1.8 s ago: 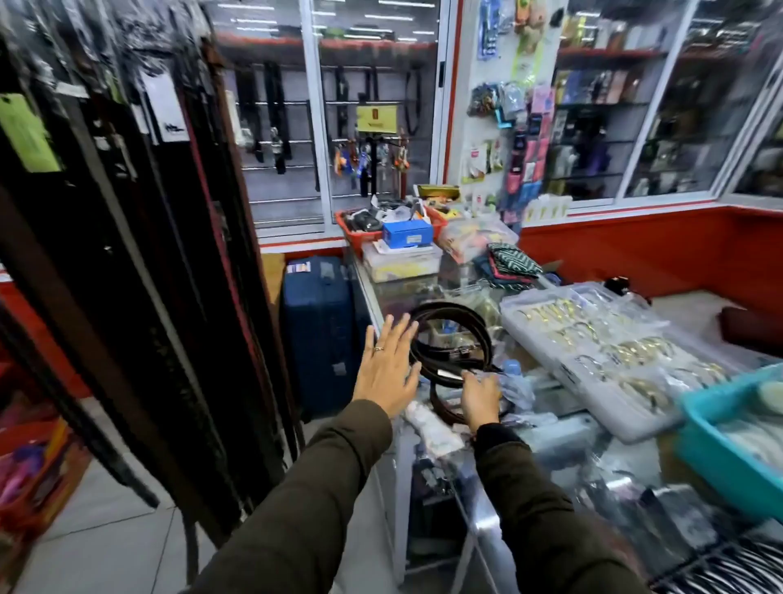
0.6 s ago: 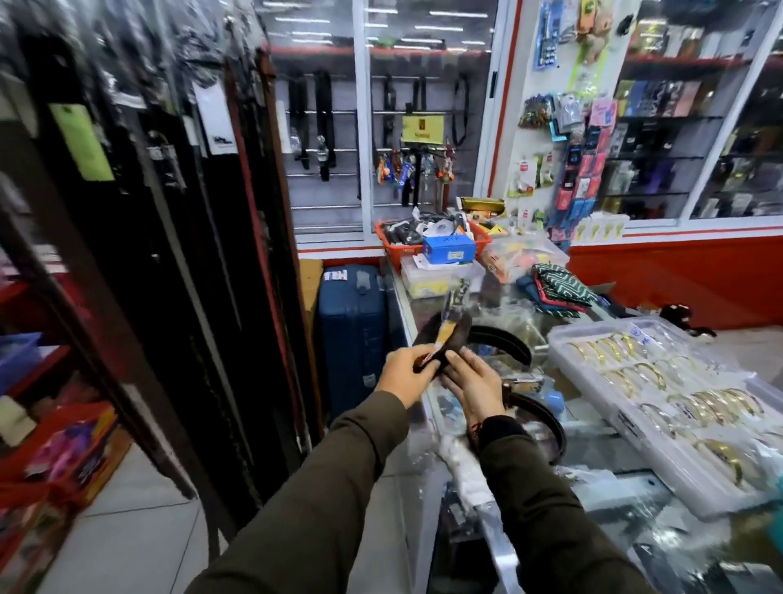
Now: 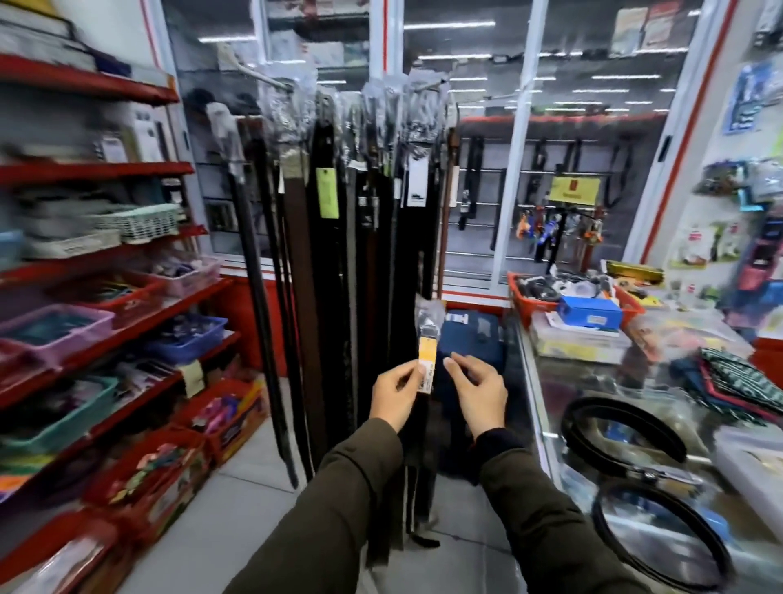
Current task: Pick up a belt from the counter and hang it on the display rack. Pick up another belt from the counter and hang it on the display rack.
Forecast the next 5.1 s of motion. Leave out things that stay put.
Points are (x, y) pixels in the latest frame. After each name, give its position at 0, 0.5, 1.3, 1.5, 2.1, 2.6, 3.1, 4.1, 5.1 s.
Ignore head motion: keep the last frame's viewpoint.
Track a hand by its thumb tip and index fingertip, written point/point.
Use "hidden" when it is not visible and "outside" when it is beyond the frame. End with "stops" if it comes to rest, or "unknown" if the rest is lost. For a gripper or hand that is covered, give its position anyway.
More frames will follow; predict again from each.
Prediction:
dark belt with wrapped buckle and yellow tag: (422, 416) (356, 377) (327, 379) (306, 374) (231, 274) (196, 255) (216, 264) (300, 380) (300, 380)
dark belt with silver buckle and yellow tag: (662, 534) (662, 534) (662, 534) (662, 534) (662, 534) (662, 534) (662, 534) (662, 534) (608, 495)
left hand: (422, 370)/(423, 365) (358, 309)/(358, 298) (344, 281)/(349, 270) (317, 257)/(320, 239) (234, 139)/(241, 140) (225, 117)/(236, 126) (239, 158)/(239, 143) (542, 480)/(541, 440) (635, 550)/(640, 533)
right hand: (445, 363)/(450, 356) (370, 300)/(367, 289) (357, 275)/(361, 259) (329, 249)/(334, 233) (250, 138)/(258, 131) (243, 119)/(250, 121) (289, 169)/(289, 148) (607, 521)/(641, 500) (648, 573)/(655, 552)

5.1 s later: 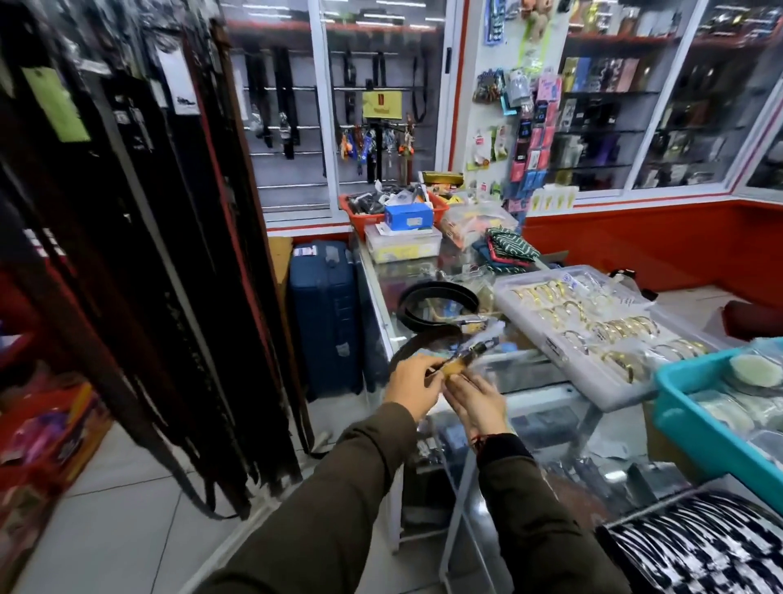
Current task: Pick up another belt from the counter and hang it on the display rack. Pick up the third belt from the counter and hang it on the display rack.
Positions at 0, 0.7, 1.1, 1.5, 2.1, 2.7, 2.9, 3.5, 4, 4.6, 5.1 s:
dark belt with silver buckle and yellow tag: (428, 347) (261, 384) (98, 336) outside outside (2, 242) stops
black belt with plastic-wrapped buckle: (438, 305) (438, 305) (438, 305) (438, 305) (438, 305) (438, 305) (438, 305) (438, 305) (424, 301) (362, 318) (311, 303)
left hand: (440, 371)/(444, 361) (247, 320)/(247, 304) (24, 205)/(12, 183) outside outside (190, 283)/(166, 247) (266, 307)/(254, 276) (422, 325)/(429, 306) (431, 324)/(434, 324) (358, 299)/(355, 286) (276, 234)/(268, 223)
right hand: (450, 383)/(455, 369) (259, 315)/(259, 285) (48, 194)/(52, 156) outside outside (229, 270)/(235, 225) (304, 302)/(316, 267) (454, 337)/(465, 339) (451, 334)/(462, 327) (373, 294)/(376, 283) (291, 218)/(294, 201)

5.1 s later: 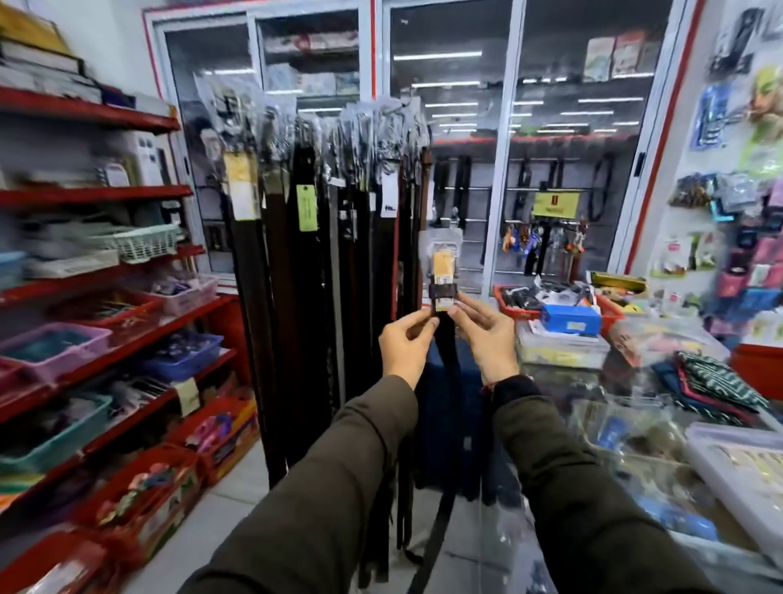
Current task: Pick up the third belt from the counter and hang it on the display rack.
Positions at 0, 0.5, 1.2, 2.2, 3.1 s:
black belt with plastic-wrapped buckle: (451, 398) (387, 283) (406, 276) (379, 238) (379, 238)
left hand: (434, 323)/(429, 312) (398, 205)/(391, 193) (396, 190)/(392, 181) (369, 183)/(363, 134) (258, 189)/(244, 140)
right hand: (451, 312)/(457, 295) (419, 195)/(424, 186) (420, 174)/(423, 161) (386, 179)/(396, 135) (273, 186)/(273, 142)

